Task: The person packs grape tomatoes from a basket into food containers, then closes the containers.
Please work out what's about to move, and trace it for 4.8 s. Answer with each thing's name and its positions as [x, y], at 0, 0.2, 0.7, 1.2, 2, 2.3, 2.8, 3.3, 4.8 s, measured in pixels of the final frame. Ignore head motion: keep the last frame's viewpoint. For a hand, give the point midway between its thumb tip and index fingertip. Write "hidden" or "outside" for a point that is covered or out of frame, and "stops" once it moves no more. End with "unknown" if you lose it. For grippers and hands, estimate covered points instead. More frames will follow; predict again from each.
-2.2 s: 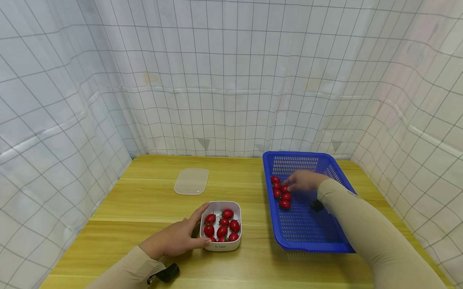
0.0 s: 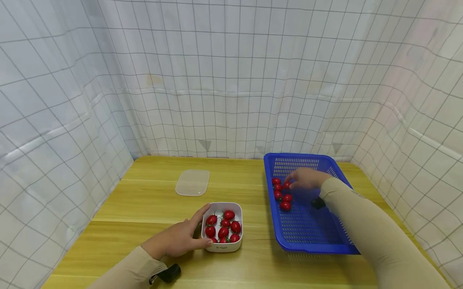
red grape tomato: [287, 186] [287, 183] [281, 171] [256, 178] [225, 205] [221, 211] [219, 212] [219, 214] [218, 235]
right hand: [279, 187] [279, 184] [273, 173] [248, 179] [218, 205] [213, 209] [211, 212] [211, 214] [265, 172]

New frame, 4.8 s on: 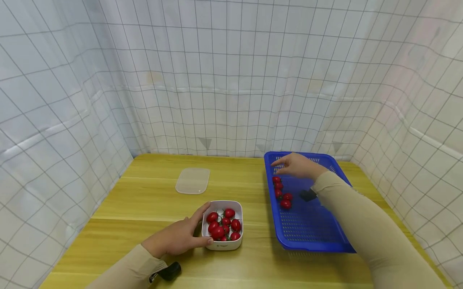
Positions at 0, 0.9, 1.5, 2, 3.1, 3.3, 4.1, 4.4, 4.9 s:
right hand: [265, 170] [267, 180] stops

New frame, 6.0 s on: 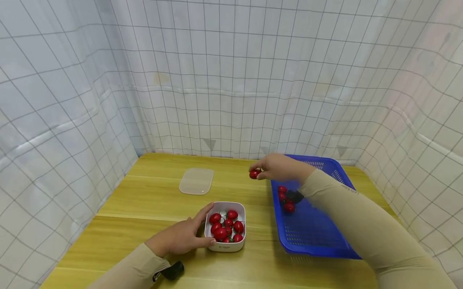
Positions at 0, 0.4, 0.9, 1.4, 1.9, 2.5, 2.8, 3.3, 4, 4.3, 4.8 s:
red grape tomato: [255, 173] [235, 195] [223, 213] [221, 217] [220, 220] [219, 222] [218, 223] [216, 224] [220, 233] stops
right hand: [245, 176] [226, 197] [213, 215] [212, 218] [211, 219] [209, 223] [208, 225] [208, 226] [231, 193] [261, 177] [284, 189]

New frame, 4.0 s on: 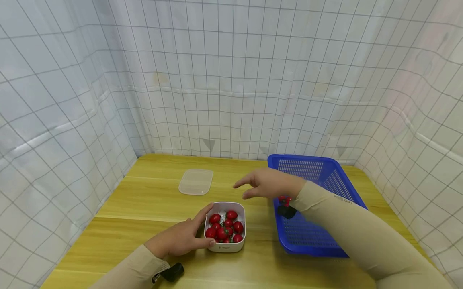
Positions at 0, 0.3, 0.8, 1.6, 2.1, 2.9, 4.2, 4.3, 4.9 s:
right hand: [230, 194] [261, 178] [284, 189] [282, 195] [280, 197] [282, 201] stops

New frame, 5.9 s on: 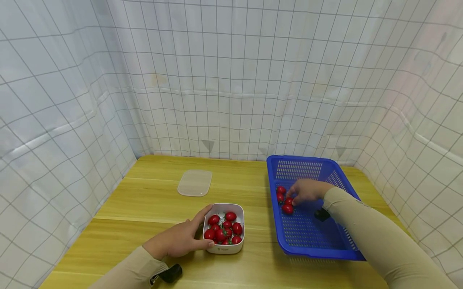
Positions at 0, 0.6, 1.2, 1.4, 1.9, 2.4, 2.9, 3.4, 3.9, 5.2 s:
red grape tomato: [289, 201] [290, 199] [289, 181] [279, 177] [244, 193] [230, 205] [226, 214] stops
right hand: [282, 203] [284, 201] [282, 183] [271, 179] [237, 195] [223, 206] [219, 213] [217, 216] [216, 217] [218, 211]

